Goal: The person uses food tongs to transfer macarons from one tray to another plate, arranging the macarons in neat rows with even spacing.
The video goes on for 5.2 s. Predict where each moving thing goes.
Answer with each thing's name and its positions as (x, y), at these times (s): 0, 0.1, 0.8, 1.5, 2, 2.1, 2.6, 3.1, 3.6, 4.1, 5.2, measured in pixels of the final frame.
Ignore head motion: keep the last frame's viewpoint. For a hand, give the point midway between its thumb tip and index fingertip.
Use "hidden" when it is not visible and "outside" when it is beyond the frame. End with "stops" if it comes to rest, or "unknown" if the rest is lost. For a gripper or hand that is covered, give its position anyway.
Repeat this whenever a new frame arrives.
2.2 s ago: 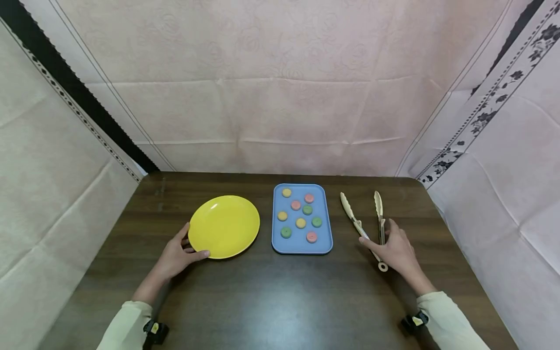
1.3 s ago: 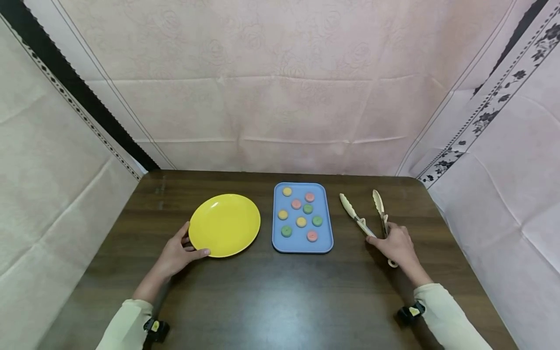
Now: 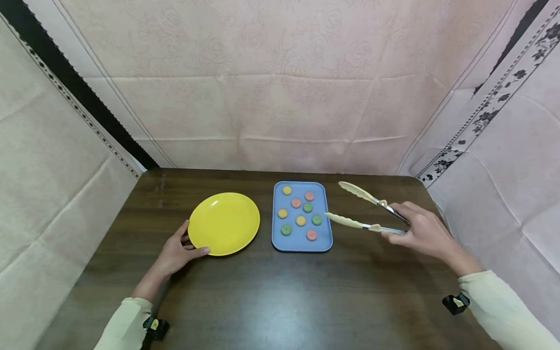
cream-tipped food tongs: (377, 216) (373, 218) (354, 233) (352, 237) (347, 226) (343, 223) (309, 207) (275, 200) (250, 205) (244, 210) (296, 210)
pink macaron: (312, 234) (312, 234) (312, 234) (312, 234) (306, 219) (301, 214) (269, 198) (238, 194) (218, 202) (213, 207) (213, 209)
right hand: (386, 221) (380, 223) (361, 236) (359, 241) (353, 231) (349, 227) (316, 212) (282, 206) (257, 209) (249, 213) (302, 213)

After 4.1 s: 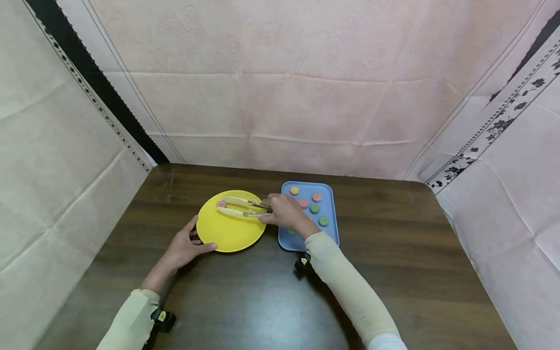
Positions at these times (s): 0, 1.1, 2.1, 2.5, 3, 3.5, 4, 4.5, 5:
cream-tipped food tongs: (252, 208) (305, 210) (329, 238) (329, 240) (329, 240) (328, 232) (309, 215) (283, 205) (270, 206)
green macaron: (292, 231) (292, 231) (292, 231) (292, 231) (292, 229) (292, 221) (271, 203) (248, 197) (238, 201)
right hand: (258, 212) (310, 214) (336, 243) (335, 246) (335, 245) (334, 238) (315, 220) (289, 209) (275, 213)

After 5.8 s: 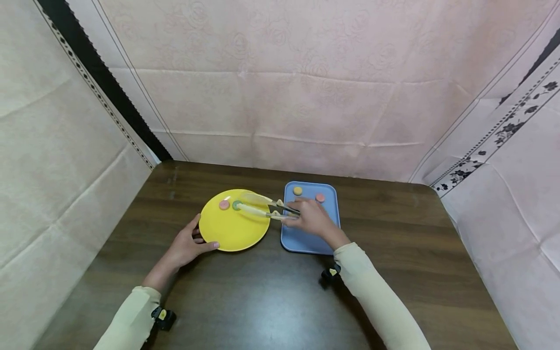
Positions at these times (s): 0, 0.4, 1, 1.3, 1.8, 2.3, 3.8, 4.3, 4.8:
cream-tipped food tongs: (276, 208) (302, 210) (348, 224) (359, 229) (363, 230) (363, 231) (291, 208) (283, 209) (284, 210)
green macaron: (327, 222) (327, 222) (327, 222) (327, 222) (327, 222) (327, 221) (257, 198) (252, 203) (249, 206)
right hand: (281, 214) (307, 214) (355, 231) (365, 235) (370, 237) (371, 238) (296, 212) (289, 215) (291, 215)

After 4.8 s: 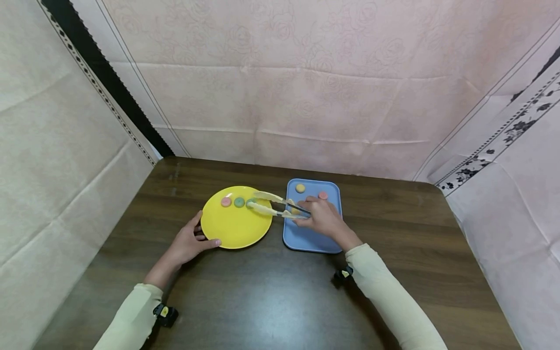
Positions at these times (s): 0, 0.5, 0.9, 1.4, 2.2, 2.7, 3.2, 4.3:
cream-tipped food tongs: (286, 208) (317, 208) (344, 221) (349, 230) (350, 232) (339, 223) (319, 208) (263, 210)
yellow macaron: (313, 220) (313, 220) (313, 220) (313, 220) (313, 219) (302, 209) (281, 195) (230, 204)
right hand: (293, 213) (324, 214) (350, 228) (355, 237) (355, 239) (343, 230) (325, 214) (272, 213)

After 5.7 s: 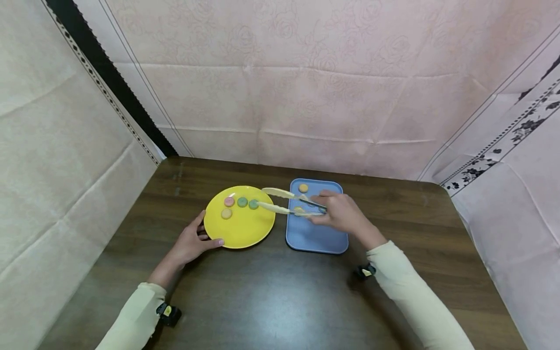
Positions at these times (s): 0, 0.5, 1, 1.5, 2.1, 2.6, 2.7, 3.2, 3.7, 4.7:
cream-tipped food tongs: (299, 204) (351, 205) (360, 212) (359, 216) (358, 212) (331, 202) (324, 200) (294, 205) (277, 211) (296, 205)
green macaron: (324, 207) (324, 207) (324, 207) (324, 206) (323, 201) (294, 189) (286, 188) (256, 197) (243, 207) (239, 211)
right hand: (306, 210) (357, 211) (368, 218) (367, 222) (364, 219) (337, 208) (329, 206) (300, 210) (284, 217) (301, 211)

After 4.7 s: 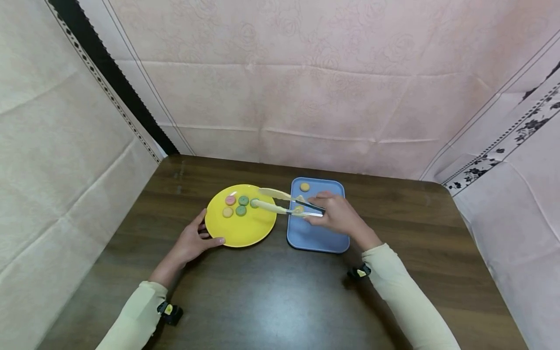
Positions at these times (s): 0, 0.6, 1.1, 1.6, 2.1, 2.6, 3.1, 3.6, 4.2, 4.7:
cream-tipped food tongs: (297, 204) (329, 211) (334, 216) (335, 218) (334, 218) (332, 215) (310, 211) (290, 213) (290, 216) (304, 208)
yellow macaron: (299, 210) (299, 210) (299, 210) (300, 209) (300, 209) (295, 203) (273, 202) (255, 207) (254, 213) (254, 213)
right hand: (302, 211) (336, 216) (341, 222) (340, 225) (341, 225) (337, 221) (316, 217) (297, 217) (296, 221) (311, 211)

